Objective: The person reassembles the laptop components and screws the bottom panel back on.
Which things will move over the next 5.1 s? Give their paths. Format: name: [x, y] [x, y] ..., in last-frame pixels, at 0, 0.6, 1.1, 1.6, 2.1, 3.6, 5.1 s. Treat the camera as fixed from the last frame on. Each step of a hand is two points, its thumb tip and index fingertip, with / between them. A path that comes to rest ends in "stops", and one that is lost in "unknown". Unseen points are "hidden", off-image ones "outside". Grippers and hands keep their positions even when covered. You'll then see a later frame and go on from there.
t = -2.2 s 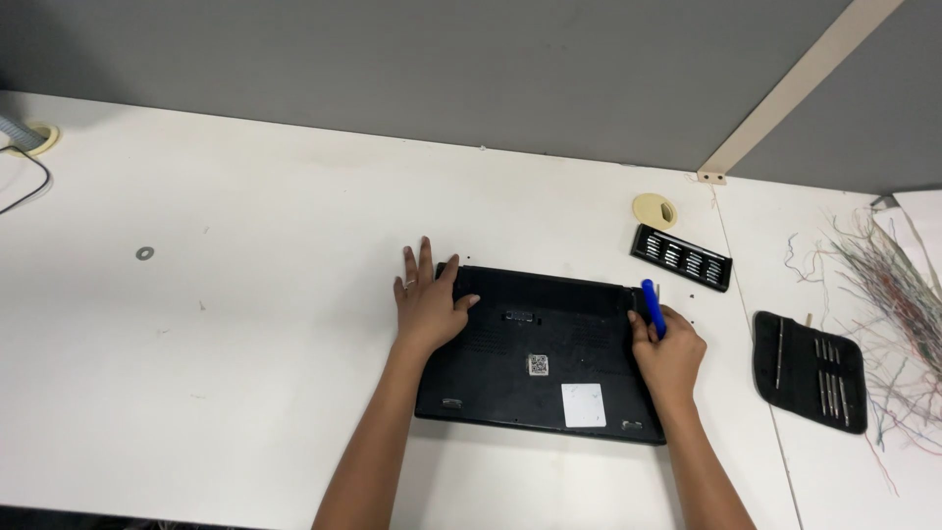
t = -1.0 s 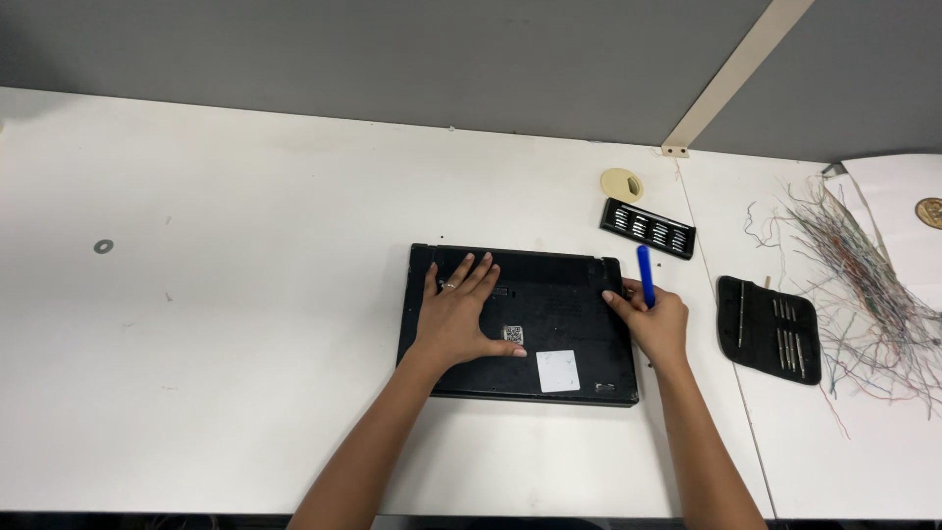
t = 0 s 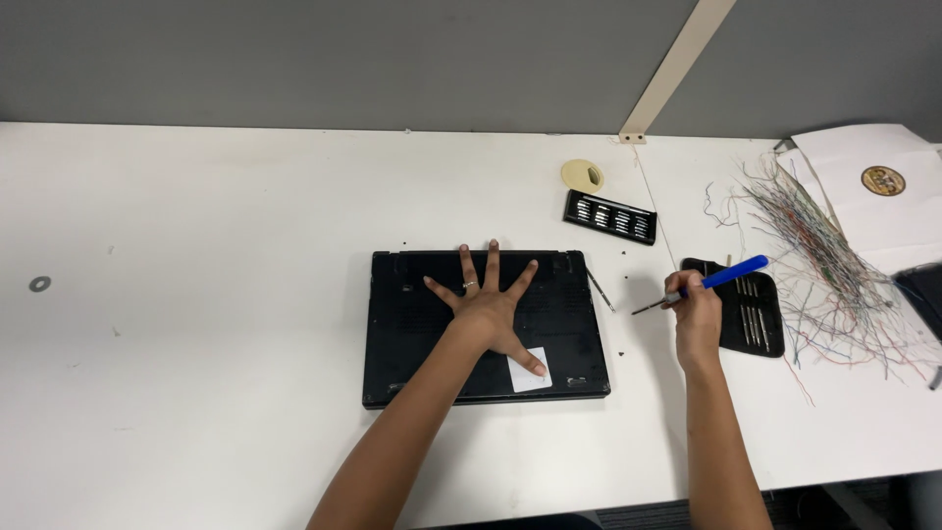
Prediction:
blue-handled screwdriver: [704, 284] [726, 358] [712, 361] [704, 355] [706, 357] [529, 344] [529, 342]
right hand: [696, 271]/[672, 286] [673, 340]/[663, 336] [659, 348]/[652, 348] [651, 348]/[647, 351] [650, 350]/[647, 353] [489, 366]/[486, 374] [488, 367]/[486, 375]

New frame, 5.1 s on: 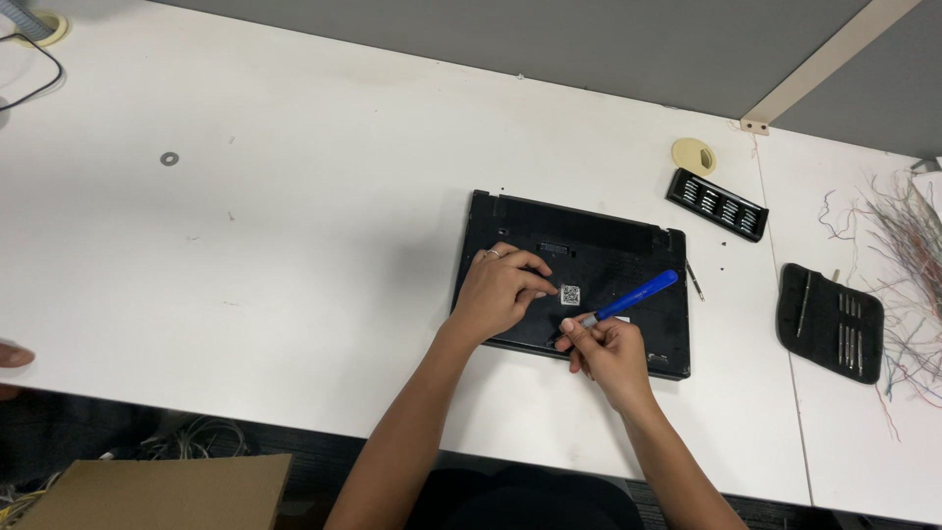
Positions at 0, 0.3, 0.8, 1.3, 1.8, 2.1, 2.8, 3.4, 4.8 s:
blue-handled screwdriver: [612, 308] [611, 309] [612, 310] [615, 313] [615, 329] [616, 327] [595, 324] hidden [586, 311]
left hand: [539, 290]/[552, 293] [538, 290]/[552, 293] [538, 289]/[551, 292] [538, 289]/[552, 294] [539, 290]/[551, 293] [538, 290]/[552, 293] [538, 289]/[551, 290] [625, 308]/[656, 295] [595, 296]/[623, 296]
right hand: [567, 324]/[562, 332] [564, 326]/[560, 332] [563, 325]/[559, 330] [567, 327]/[562, 329] [563, 337]/[558, 338] [563, 336]/[558, 338] [563, 340]/[556, 343] [569, 334]/[573, 344] [564, 328]/[570, 310]

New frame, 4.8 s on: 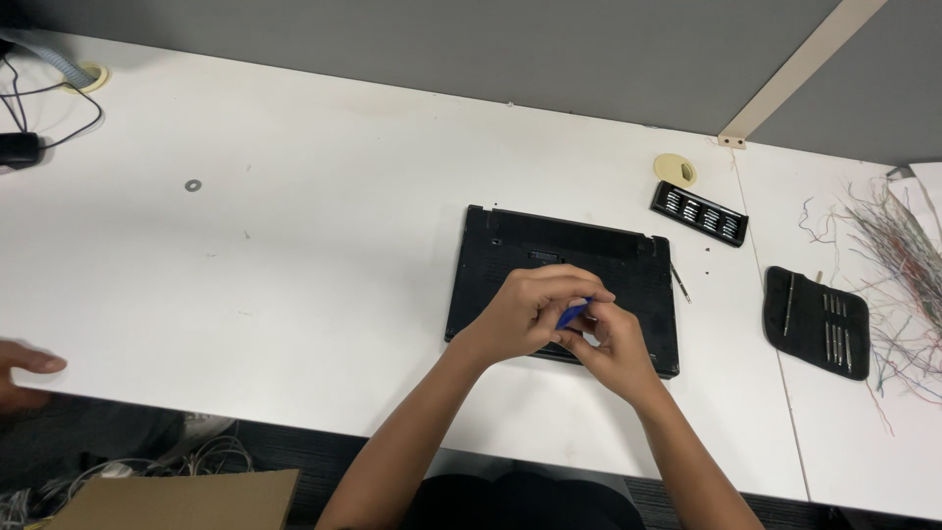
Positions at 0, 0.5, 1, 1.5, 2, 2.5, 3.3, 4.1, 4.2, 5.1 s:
blue-handled screwdriver: [571, 315] [568, 316] [562, 313] [565, 315] [562, 315] [566, 311] [566, 312] [585, 295] [603, 286] [752, 360]
left hand: [578, 300]/[603, 298] [572, 302]/[602, 303] [576, 294]/[601, 292] [575, 302]/[605, 292] [572, 298]/[601, 288] [575, 293]/[601, 282] [567, 298]/[603, 286] [585, 289]/[601, 255] [581, 286]/[596, 253] [649, 390]/[659, 357]
right hand: [553, 333]/[558, 315] [561, 332]/[561, 330] [551, 321]/[562, 313] [553, 329]/[555, 309] [555, 332]/[556, 329] [551, 332]/[551, 321] [557, 330]/[555, 318] [561, 313]/[570, 275] [580, 300]/[588, 280] [723, 364]/[734, 353]

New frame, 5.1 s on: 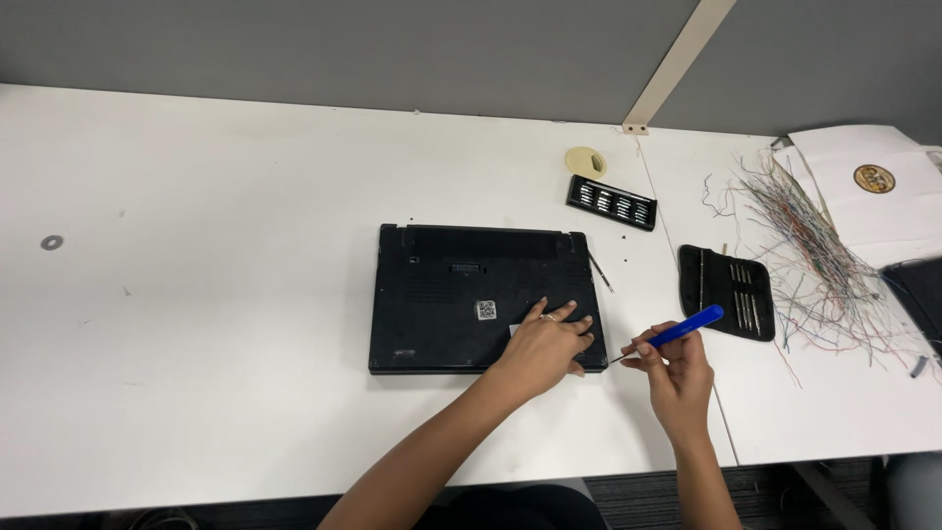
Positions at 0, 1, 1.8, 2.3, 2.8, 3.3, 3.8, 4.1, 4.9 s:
left hand: [580, 377]/[587, 344] [582, 379]/[589, 347] [682, 372]/[687, 322] [667, 338]/[698, 331] [658, 334]/[697, 330] [658, 325]/[700, 317] [662, 333]/[702, 335] [665, 327]/[702, 332] [661, 324]/[699, 326]
right hand: [642, 342]/[651, 331] [634, 345]/[640, 335] [630, 346]/[640, 347] [648, 361]/[648, 349] [648, 357]/[643, 343] [633, 352]/[635, 331] [637, 359]/[637, 341] [634, 351]/[640, 344] [654, 355]/[650, 341]

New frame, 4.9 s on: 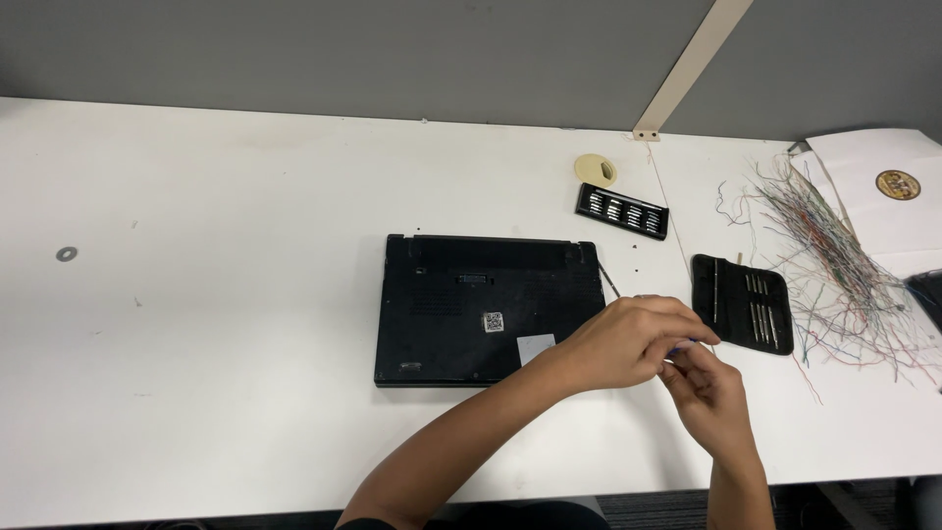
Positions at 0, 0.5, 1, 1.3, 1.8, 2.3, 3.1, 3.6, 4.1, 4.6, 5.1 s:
left hand: [670, 339]/[709, 342] [686, 352]/[715, 349] [691, 359]/[709, 353] [690, 360]/[710, 354] [698, 363]/[716, 354] [686, 357]/[713, 355] [685, 356]/[711, 351] [687, 346]/[716, 348] [697, 360]/[719, 362] [683, 356]/[711, 356] [678, 348]/[708, 340]
right hand: [662, 368]/[658, 353] [662, 370]/[664, 356] [663, 372]/[670, 343] [664, 374]/[664, 366] [671, 373]/[665, 362] [663, 369]/[666, 359] [657, 368]/[663, 372] [654, 368]/[659, 374] [660, 374]/[674, 372] [649, 382]/[661, 373] [650, 380]/[657, 366]

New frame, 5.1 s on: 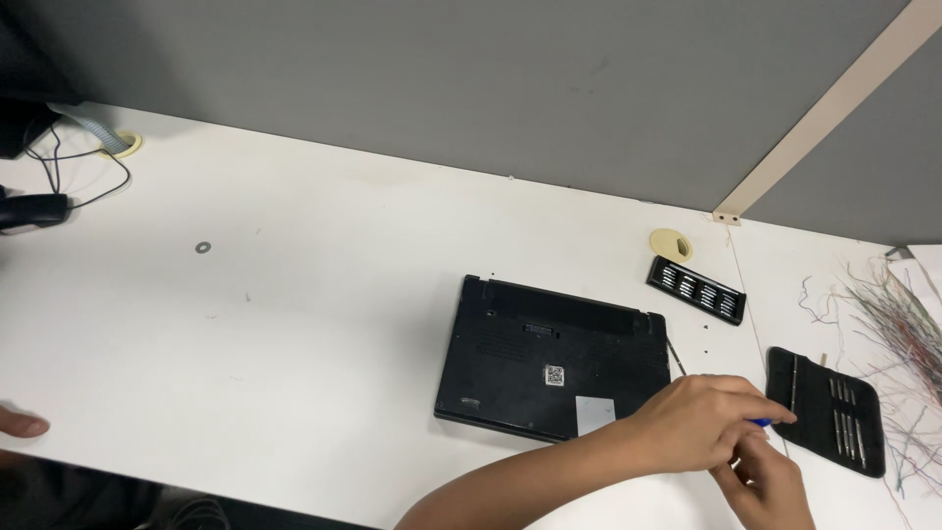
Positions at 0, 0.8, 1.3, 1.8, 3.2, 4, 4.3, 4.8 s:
blue-handled screwdriver: [755, 424] [710, 340] [589, 277] [569, 294] [567, 290] [554, 292] stops
left hand: [746, 424]/[782, 423] [597, 288]/[611, 280] [534, 288]/[538, 284] [530, 292]/[536, 289] [575, 284]/[582, 268] [567, 276]/[578, 265] [564, 275]/[579, 265] [568, 279]/[587, 273]
right hand: [711, 458]/[720, 444] [687, 342]/[685, 339] [557, 297]/[565, 286] [543, 313]/[552, 300] [542, 318]/[551, 308] [545, 313]/[552, 297] [556, 299]/[549, 290] [553, 303]/[549, 285]

